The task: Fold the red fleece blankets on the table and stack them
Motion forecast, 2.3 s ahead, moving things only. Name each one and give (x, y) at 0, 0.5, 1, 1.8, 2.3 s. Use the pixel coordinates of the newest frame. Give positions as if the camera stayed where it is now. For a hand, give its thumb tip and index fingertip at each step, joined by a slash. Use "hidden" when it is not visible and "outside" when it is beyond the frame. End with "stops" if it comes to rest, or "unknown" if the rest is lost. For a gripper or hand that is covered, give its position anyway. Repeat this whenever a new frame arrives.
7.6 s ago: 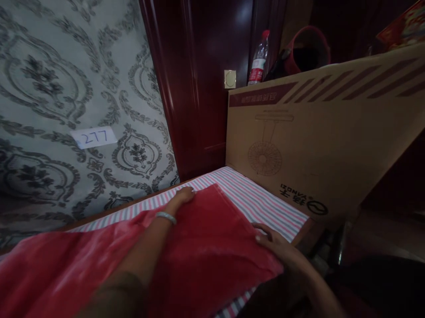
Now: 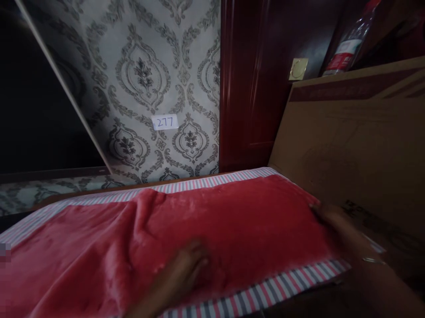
red fleece blanket: (179, 238) (192, 232) (203, 223) (209, 220) (212, 219)
left hand: (203, 256)/(212, 252) (203, 186)/(199, 190) (211, 185)/(206, 186) stops
right hand: (309, 204)/(313, 212) (287, 186)/(291, 189) unknown

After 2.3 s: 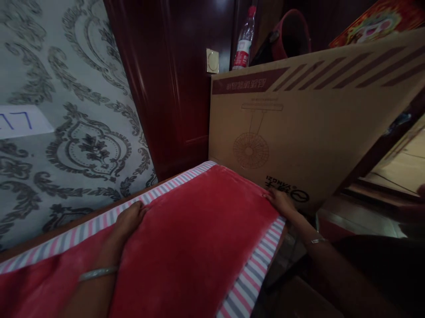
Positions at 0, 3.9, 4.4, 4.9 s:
red fleece blanket: (156, 261) hidden outside outside

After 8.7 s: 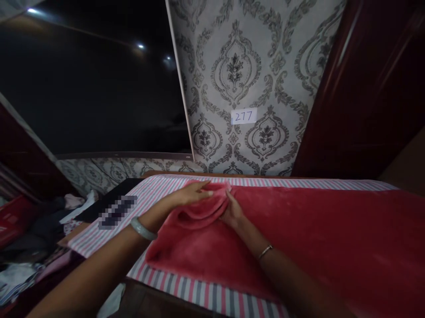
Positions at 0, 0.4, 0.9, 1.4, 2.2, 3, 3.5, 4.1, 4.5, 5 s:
red fleece blanket: (282, 237) (285, 237) (298, 237) (307, 241) (323, 241) (308, 237) (301, 237) (289, 231) (288, 230) (290, 233)
right hand: (222, 189)/(211, 190) (221, 193)/(218, 194) (226, 185)/(228, 182) (236, 191)/(238, 187) unknown

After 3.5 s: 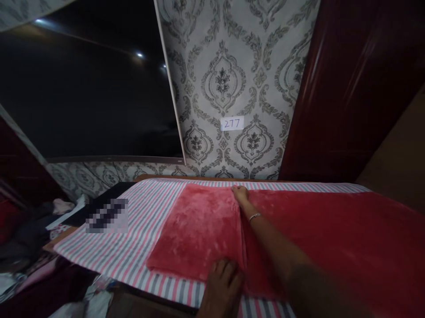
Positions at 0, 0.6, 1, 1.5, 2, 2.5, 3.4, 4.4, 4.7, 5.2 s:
red fleece blanket: (282, 237) (274, 233) (273, 232) (275, 235) (276, 237) (277, 237) (287, 238) (282, 233) (282, 243) (274, 242)
left hand: (240, 287)/(244, 276) (202, 189)/(203, 191) (201, 187)/(201, 190) (200, 187)/(201, 189) (200, 187)/(201, 189) (201, 183)/(202, 182) (247, 244)/(245, 220) (266, 301)/(259, 268) (195, 279)/(201, 256) (162, 269)/(162, 245)
right hand: (232, 187)/(233, 191) (233, 189)/(232, 192) (235, 189)/(233, 192) (235, 189)/(234, 189) (236, 188)/(235, 184) (235, 188)/(235, 185) (233, 187)/(233, 186) (220, 212)/(223, 199) (218, 227)/(218, 212) (218, 244)/(216, 224)

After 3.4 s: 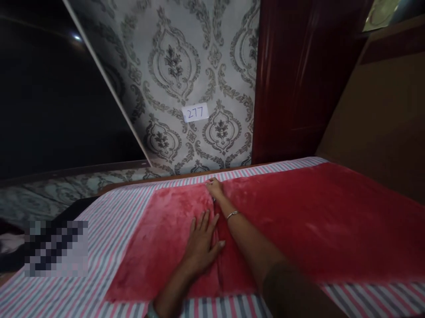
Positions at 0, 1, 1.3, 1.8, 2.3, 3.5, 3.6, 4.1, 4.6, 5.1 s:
red fleece blanket: (259, 225) (253, 222) (251, 236) (242, 238) (241, 237) (257, 234) stops
left hand: (220, 244)/(217, 218) (239, 303)/(232, 268) (161, 308)/(165, 278) (127, 302)/(126, 271) (125, 292)/(126, 267) (193, 293)/(189, 257) (213, 293)/(207, 256) (210, 284)/(214, 258) (204, 261)/(209, 239) (221, 190)/(215, 183)
right hand: (206, 184)/(206, 182) (193, 214)/(196, 199) (191, 233)/(191, 215) (192, 251)/(189, 229) (192, 253)/(189, 230) (216, 224)/(212, 209) (212, 223)/(208, 207) (195, 204)/(201, 190) (250, 199)/(246, 186) (280, 201)/(280, 190)

